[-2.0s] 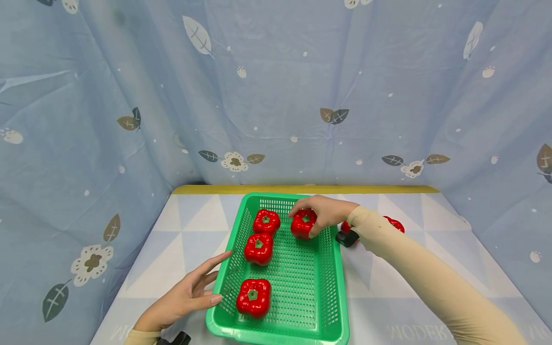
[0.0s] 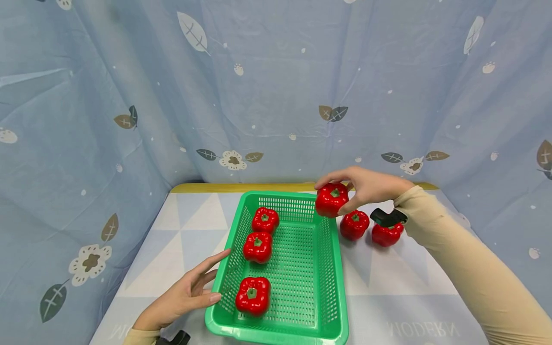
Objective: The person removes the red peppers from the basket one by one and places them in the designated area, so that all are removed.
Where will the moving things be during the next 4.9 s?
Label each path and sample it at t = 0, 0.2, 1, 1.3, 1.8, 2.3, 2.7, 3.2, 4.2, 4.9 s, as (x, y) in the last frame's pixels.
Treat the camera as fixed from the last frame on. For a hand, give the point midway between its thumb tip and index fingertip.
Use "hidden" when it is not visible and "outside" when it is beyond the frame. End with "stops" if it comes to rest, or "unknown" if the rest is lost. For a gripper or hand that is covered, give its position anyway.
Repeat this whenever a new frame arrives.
red bell pepper: (331, 200) (338, 199) (375, 193) (391, 195) (415, 203) (428, 216) (430, 221) (429, 228) (423, 239) (421, 241)
right hand: (324, 202) (331, 200) (368, 194) (383, 195) (406, 201) (420, 212) (422, 218) (422, 224) (416, 235) (414, 238)

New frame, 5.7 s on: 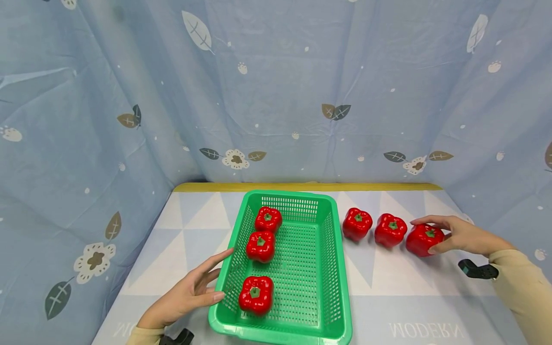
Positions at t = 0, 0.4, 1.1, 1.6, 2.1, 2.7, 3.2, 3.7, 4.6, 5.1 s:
right hand: (418, 239) (418, 239) (419, 235) (420, 225) (410, 213) (380, 201) (346, 198) (314, 210) (273, 254) (264, 269)

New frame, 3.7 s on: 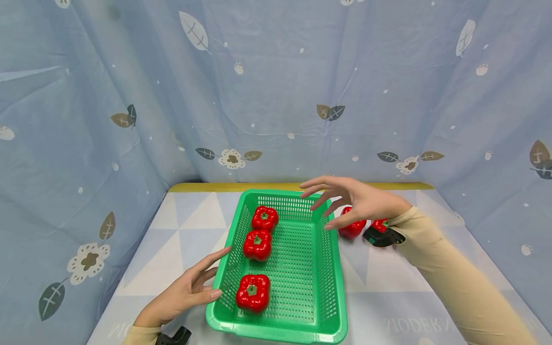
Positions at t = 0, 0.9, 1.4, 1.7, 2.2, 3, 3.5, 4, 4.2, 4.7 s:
red bell pepper: (253, 293) (253, 293) (253, 293) (253, 293) (253, 293) (253, 293) (253, 292) (254, 289) (258, 285) (266, 274)
right hand: (311, 208) (270, 252) (262, 267) (258, 276) (251, 286) (247, 296) (246, 297) (248, 294) (251, 291) (261, 279)

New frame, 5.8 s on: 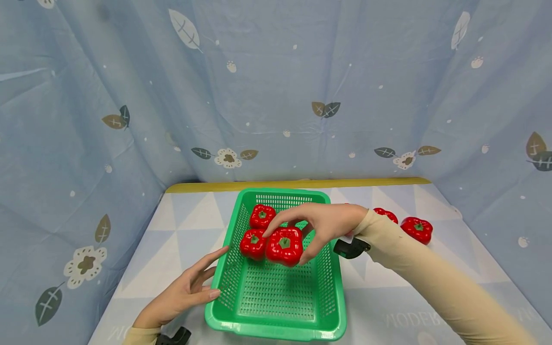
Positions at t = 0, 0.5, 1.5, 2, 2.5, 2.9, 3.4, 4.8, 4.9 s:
red bell pepper: (285, 246) (303, 234) (350, 223) (358, 231) (357, 241) (354, 247) stops
right hand: (278, 252) (297, 237) (346, 224) (355, 231) (354, 242) (350, 249) stops

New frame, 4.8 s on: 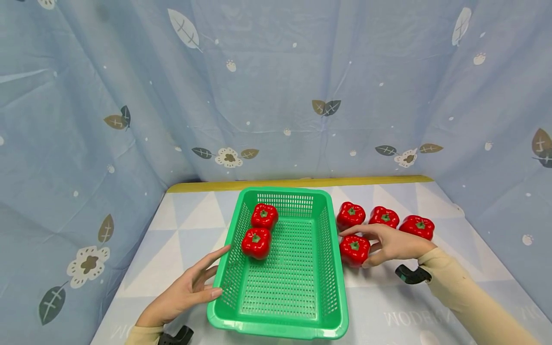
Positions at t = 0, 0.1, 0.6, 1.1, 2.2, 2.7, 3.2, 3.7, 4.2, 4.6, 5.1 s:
right hand: (349, 251) (349, 251) (352, 247) (358, 241) (343, 222) (321, 220) (301, 222) (282, 228) (271, 230) (264, 235) (257, 239)

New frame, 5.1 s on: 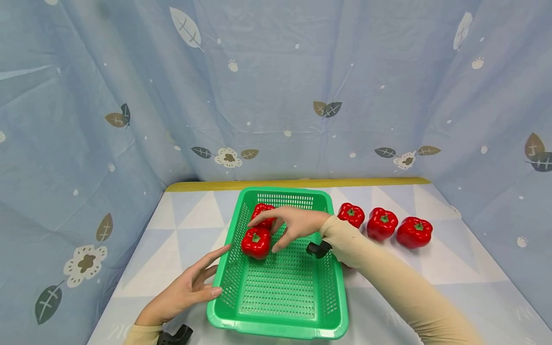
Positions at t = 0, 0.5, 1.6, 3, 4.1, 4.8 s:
red bell pepper: (256, 242) (256, 242) (254, 245) (261, 246) (281, 239) (304, 228)
right hand: (258, 240) (252, 245) (248, 248) (255, 249) (276, 243) (298, 232)

